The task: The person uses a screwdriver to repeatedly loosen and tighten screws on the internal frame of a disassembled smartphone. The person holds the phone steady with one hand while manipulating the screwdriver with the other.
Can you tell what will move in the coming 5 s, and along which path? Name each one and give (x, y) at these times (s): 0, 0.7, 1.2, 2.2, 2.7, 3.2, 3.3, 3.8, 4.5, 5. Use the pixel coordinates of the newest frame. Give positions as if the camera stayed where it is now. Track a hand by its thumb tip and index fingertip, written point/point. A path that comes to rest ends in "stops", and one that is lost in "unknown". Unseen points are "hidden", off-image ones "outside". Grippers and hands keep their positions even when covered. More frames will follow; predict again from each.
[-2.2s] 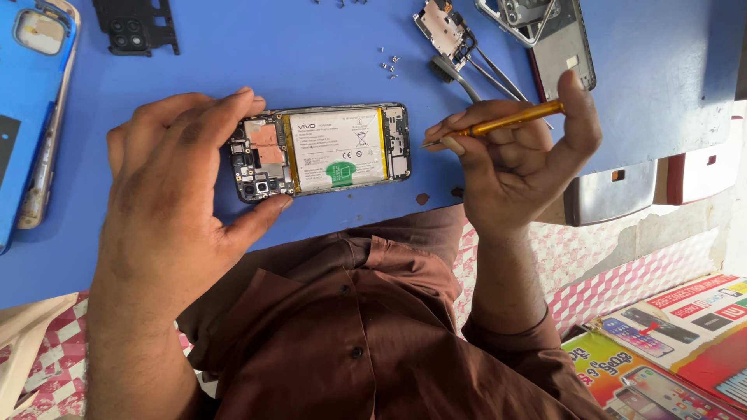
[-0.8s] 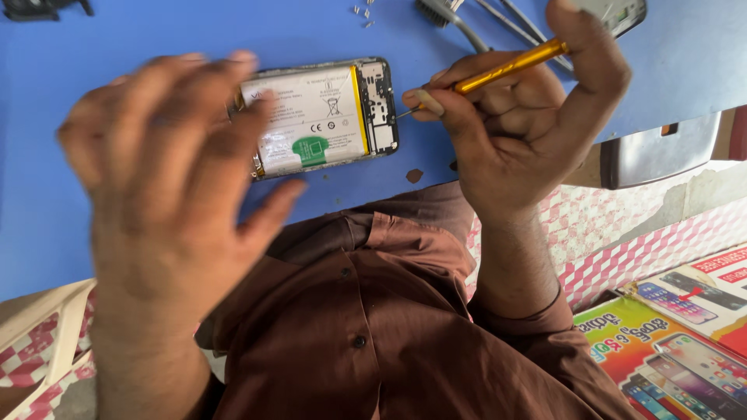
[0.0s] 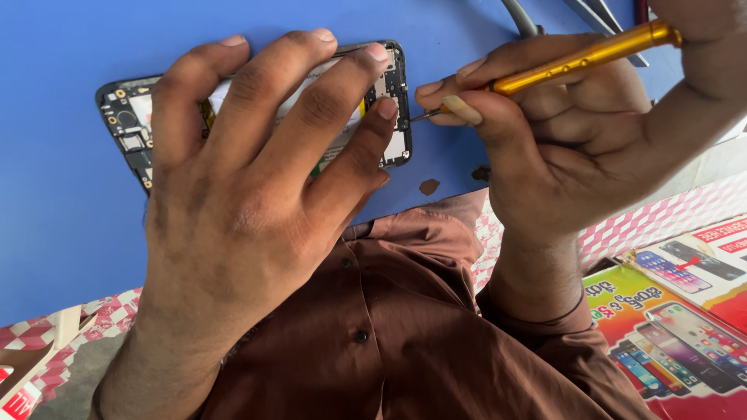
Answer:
gold precision screwdriver: (560, 70) (564, 82) (560, 77) (544, 62) (552, 49) (561, 39) (558, 42) (564, 42) (601, 96) (549, 141)
left hand: (354, 154)/(364, 117) (334, 162)/(347, 127) (333, 157)/(345, 119) (354, 177)/(348, 115) (387, 128)/(381, 106) (241, 42)/(216, 19) (239, 43)/(208, 6) (190, 162)/(111, 80) (259, 214)/(135, 59) (242, 194)/(130, 62)
right hand: (467, 83)/(484, 86) (479, 86)/(497, 85) (485, 75)/(496, 75) (505, 54)/(569, 10) (506, 40)/outside (539, 14)/outside (534, 21)/outside (537, 25)/outside (534, 99)/outside (474, 130)/(718, 121)

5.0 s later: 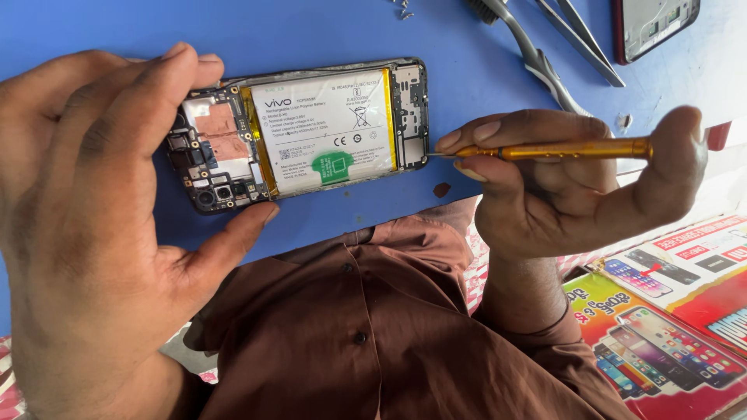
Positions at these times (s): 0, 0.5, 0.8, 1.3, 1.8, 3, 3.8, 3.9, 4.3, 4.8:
gold precision screwdriver: (549, 150) (567, 120) (595, 96) (596, 91) (600, 92) (596, 82) (575, 90) (570, 99) (572, 149) (546, 116)
left hand: (262, 197)/(186, 70) (271, 203)/(195, 83) (279, 190)/(210, 63) (279, 196)/(214, 77) (269, 203)/(203, 69) (273, 208)/(211, 75) (267, 206)/(203, 73) (270, 203)/(203, 76) (269, 204)/(207, 75) (267, 200)/(210, 83)
right hand: (479, 141)/(692, 134) (490, 114)/(723, 114) (525, 85)/(744, 97) (529, 68)/outside (548, 79)/outside (546, 84)/(728, 65) (499, 100)/(515, 88) (490, 112)/(509, 97) (504, 148)/(518, 138) (477, 99)/(677, 75)

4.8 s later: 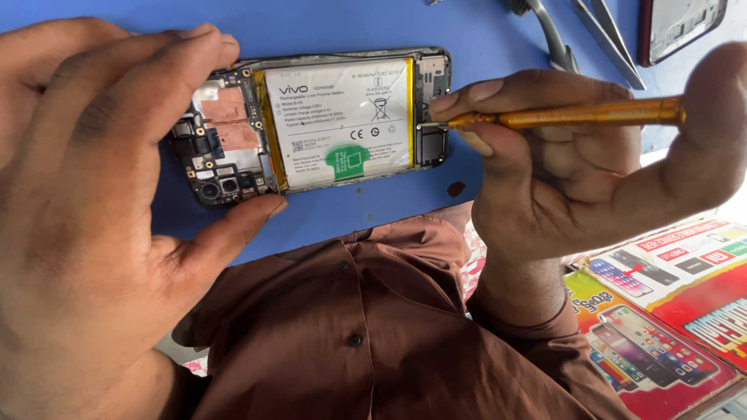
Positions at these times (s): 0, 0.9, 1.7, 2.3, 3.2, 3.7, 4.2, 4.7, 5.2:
gold precision screwdriver: (566, 117) (561, 109) (567, 55) (559, 62) (475, 88) (512, 95) (518, 76) (539, 93) (531, 69)
left hand: (266, 192)/(212, 63) (261, 198)/(208, 63) (255, 198)/(202, 75) (257, 198)/(204, 75) (259, 193)/(207, 80) (260, 190)/(207, 84) stops
right hand: (493, 94)/(709, 80) (508, 99)/(723, 87) (487, 69)/(721, 3) (488, 73)/(726, 18) (424, 117)/(504, 31) (485, 88)/(487, 91) (458, 78)/outside (474, 110)/(515, 82) (465, 83)/(539, 44)

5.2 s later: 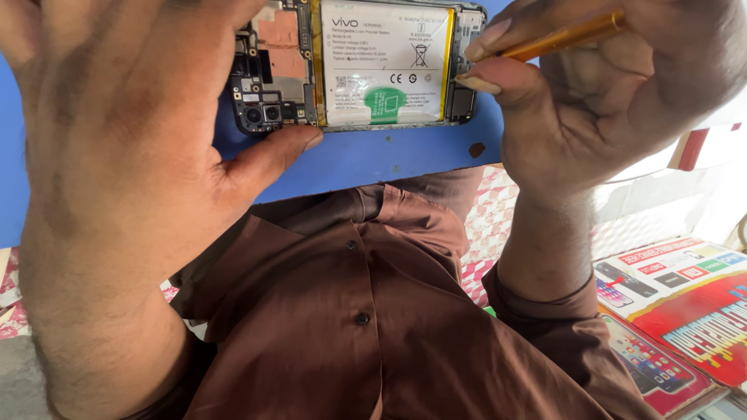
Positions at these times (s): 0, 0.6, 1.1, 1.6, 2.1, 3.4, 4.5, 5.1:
gold precision screwdriver: (551, 42) (529, 42) (545, 37) (537, 38) (544, 60) (557, 72) (533, 53) (529, 59)
left hand: (278, 154)/(244, 35) (278, 154)/(238, 49) (279, 147)/(232, 51) (286, 144)/(236, 36) (285, 153)/(229, 46) (283, 151)/(228, 35) (267, 146)/(228, 41) (259, 146)/(229, 36)
right hand: (487, 55)/(560, 18) (492, 43)/(507, 28) (494, 38)/(519, 41) (504, 56)/(497, 65) (495, 77)/(537, 43) (488, 78)/(517, 47) (474, 82)/(515, 46) (459, 76)/outside

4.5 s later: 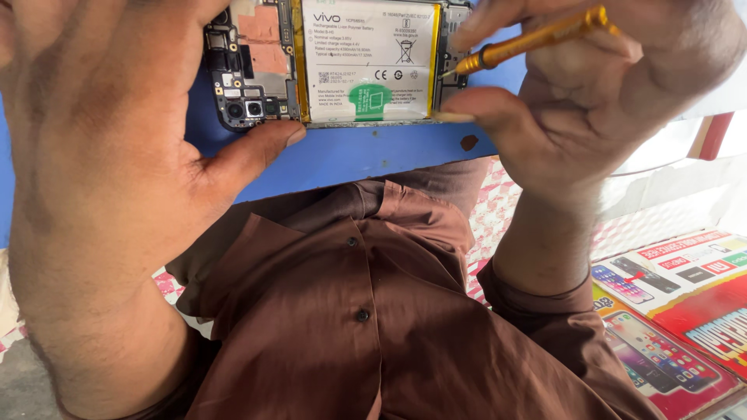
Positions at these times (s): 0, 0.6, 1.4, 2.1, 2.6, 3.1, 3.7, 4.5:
gold precision screwdriver: (525, 43) (514, 48) (497, 54) (506, 49) (543, 40) (574, 36) (573, 10) (577, 18)
left hand: (260, 145)/(213, 40) (253, 145)/(214, 35) (252, 148)/(217, 36) (276, 144)/(227, 9) (286, 148)/outside (344, 139)/(326, 52) (382, 126)/(332, 1) (380, 131)/(340, 5)
right hand: (467, 75)/(507, 36) (446, 68)/outside (438, 82)/outside (439, 82)/outside (478, 57)/outside (508, 36)/outside (524, 10)/outside (535, 30)/outside

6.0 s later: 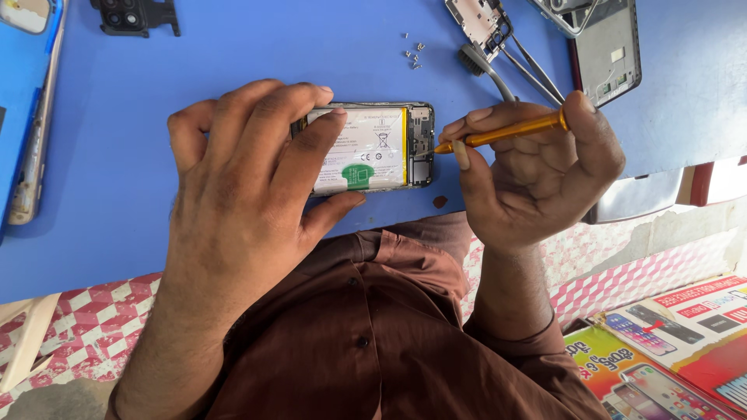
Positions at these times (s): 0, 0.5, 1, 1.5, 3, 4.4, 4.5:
gold precision screwdriver: (500, 134) (494, 131) (486, 145) (484, 142) (538, 90) (524, 90) (524, 90)
left hand: (363, 208)/(328, 130) (362, 205)/(329, 125) (363, 204)/(330, 124) (362, 203)/(329, 122) (379, 86)/(371, 82) (326, 19)/(333, 9) (325, 19)/(339, 5)
right hand: (472, 139)/(587, 100) (468, 136)/(580, 95) (440, 159)/(559, 118) (454, 145)/(567, 112) (512, 90)/(623, 61) (504, 92)/(612, 53) (505, 89)/(614, 52)

